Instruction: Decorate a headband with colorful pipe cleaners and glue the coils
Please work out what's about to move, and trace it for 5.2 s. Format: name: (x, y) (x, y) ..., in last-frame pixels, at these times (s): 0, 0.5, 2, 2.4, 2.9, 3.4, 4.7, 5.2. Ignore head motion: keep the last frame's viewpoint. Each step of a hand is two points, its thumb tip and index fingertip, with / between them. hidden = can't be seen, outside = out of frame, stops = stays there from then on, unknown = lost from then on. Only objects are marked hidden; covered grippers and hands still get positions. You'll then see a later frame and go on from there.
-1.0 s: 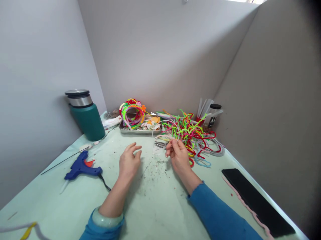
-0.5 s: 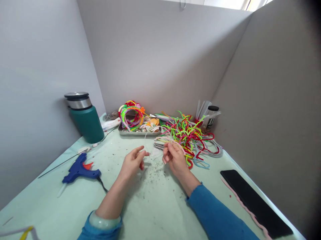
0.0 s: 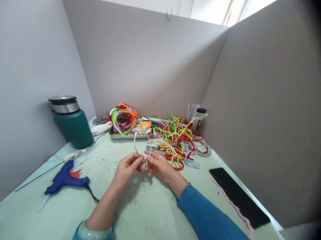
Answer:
thin gray headband: (142, 135) (139, 158) (131, 153) stops
thin white headband: (142, 133) (141, 136) (157, 142) (160, 143) stops
red pipe cleaner: (202, 142) (202, 142) (202, 142) (202, 142) (196, 138) (205, 131) (199, 137) (189, 124)
left hand: (144, 158)/(143, 160) (141, 160)/(139, 152) (146, 166)/(146, 169) (146, 167)/(146, 171) stops
right hand: (148, 157)/(145, 153) (151, 154)/(149, 149) (162, 147)/(159, 148) (183, 142)/(183, 141) (195, 140)/(194, 142) (209, 137)/(206, 136) (194, 138)/(200, 141) (184, 132)/(187, 134)

